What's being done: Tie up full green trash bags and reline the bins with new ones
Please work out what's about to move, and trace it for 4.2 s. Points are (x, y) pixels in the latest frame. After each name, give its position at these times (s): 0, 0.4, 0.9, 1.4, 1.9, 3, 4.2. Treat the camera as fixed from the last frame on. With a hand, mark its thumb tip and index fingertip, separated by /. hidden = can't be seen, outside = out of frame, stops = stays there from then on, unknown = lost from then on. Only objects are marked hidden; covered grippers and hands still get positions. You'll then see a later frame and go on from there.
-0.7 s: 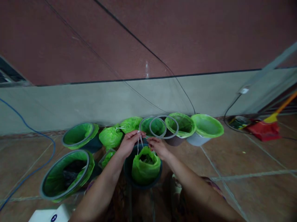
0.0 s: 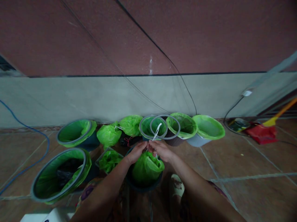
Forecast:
left hand: (148, 142)/(150, 147) (151, 147)/(153, 151) (156, 153)/(157, 158) (155, 149)/(155, 156) (151, 151)/(152, 151) (148, 147)/(151, 148) (153, 149)/(151, 149)

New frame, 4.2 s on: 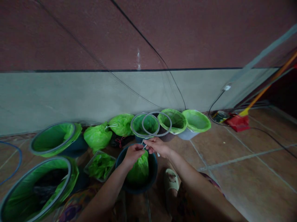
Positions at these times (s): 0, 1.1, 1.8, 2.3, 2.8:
left hand: (147, 149)/(145, 150) (142, 144)/(142, 150) (139, 143)/(140, 145) (142, 151)/(142, 151) (143, 153)/(143, 151)
right hand: (143, 140)/(146, 146) (142, 151)/(140, 142) (142, 153)/(140, 154) (144, 153)/(143, 152) (144, 153)/(143, 152)

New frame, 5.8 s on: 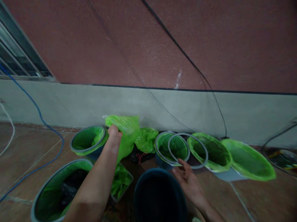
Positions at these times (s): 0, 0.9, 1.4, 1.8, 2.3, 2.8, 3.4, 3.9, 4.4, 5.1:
empty green trash bag liner: hidden hidden (120, 176) (118, 171) (113, 160) (161, 168) (175, 174) (191, 190) (193, 218) (191, 217)
right hand: (175, 169)/(178, 159) (177, 176)/(175, 166) (168, 187)/(165, 178) (169, 196)/(164, 188) (165, 191)/(161, 182) (157, 187)/(165, 161) unknown

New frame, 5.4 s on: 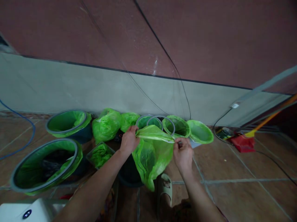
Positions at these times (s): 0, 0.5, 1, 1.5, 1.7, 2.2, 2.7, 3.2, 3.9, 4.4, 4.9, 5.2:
empty green trash bag liner: (153, 153) (149, 151) (156, 146) (152, 147) (153, 150) (162, 149) (157, 156) (159, 148) (154, 162) (163, 153) (161, 152) (163, 145)
left hand: (136, 137)/(139, 131) (144, 138)/(146, 131) (143, 141)/(148, 133) (146, 142)/(148, 142) (148, 144)/(152, 144) (138, 136)/(144, 131) (140, 139)/(147, 133) (129, 131)/(131, 128) (147, 141)/(149, 139) (135, 133)/(138, 129) (144, 140)/(148, 135) (137, 137)/(140, 130)
right hand: (177, 144)/(174, 142) (160, 147)/(158, 143) (181, 143)/(182, 144) (157, 148)/(158, 140) (158, 146)/(155, 144) (185, 141)/(188, 137) (167, 144)/(164, 139) (194, 143)/(191, 139) (161, 141)/(158, 137) (196, 141)/(197, 136) (162, 142)/(159, 135) (182, 139)/(179, 132)

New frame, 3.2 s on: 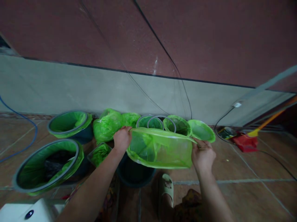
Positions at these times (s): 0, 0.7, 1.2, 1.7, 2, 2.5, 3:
empty green trash bag liner: (160, 148) (155, 163) (164, 153) (161, 153) (164, 145) (172, 136) (168, 150)
left hand: (130, 131)/(131, 129) (148, 142)/(150, 139) (135, 134)/(138, 130) (145, 140)/(148, 135) (138, 137)/(140, 131) (132, 133)/(134, 126) (138, 134)/(141, 131)
right hand: (195, 143)/(193, 140) (162, 141)/(159, 138) (198, 141)/(198, 136) (163, 142)/(160, 135) (183, 139)/(180, 132) (212, 141)/(210, 136) (196, 142)/(195, 135)

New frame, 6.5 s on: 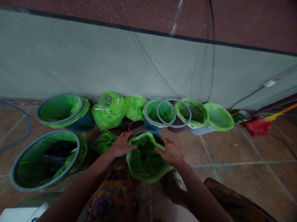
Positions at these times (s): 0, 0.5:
left hand: (135, 146)/(133, 134) (132, 134)/(134, 134)
right hand: (159, 148)/(162, 139) (167, 137)/(165, 137)

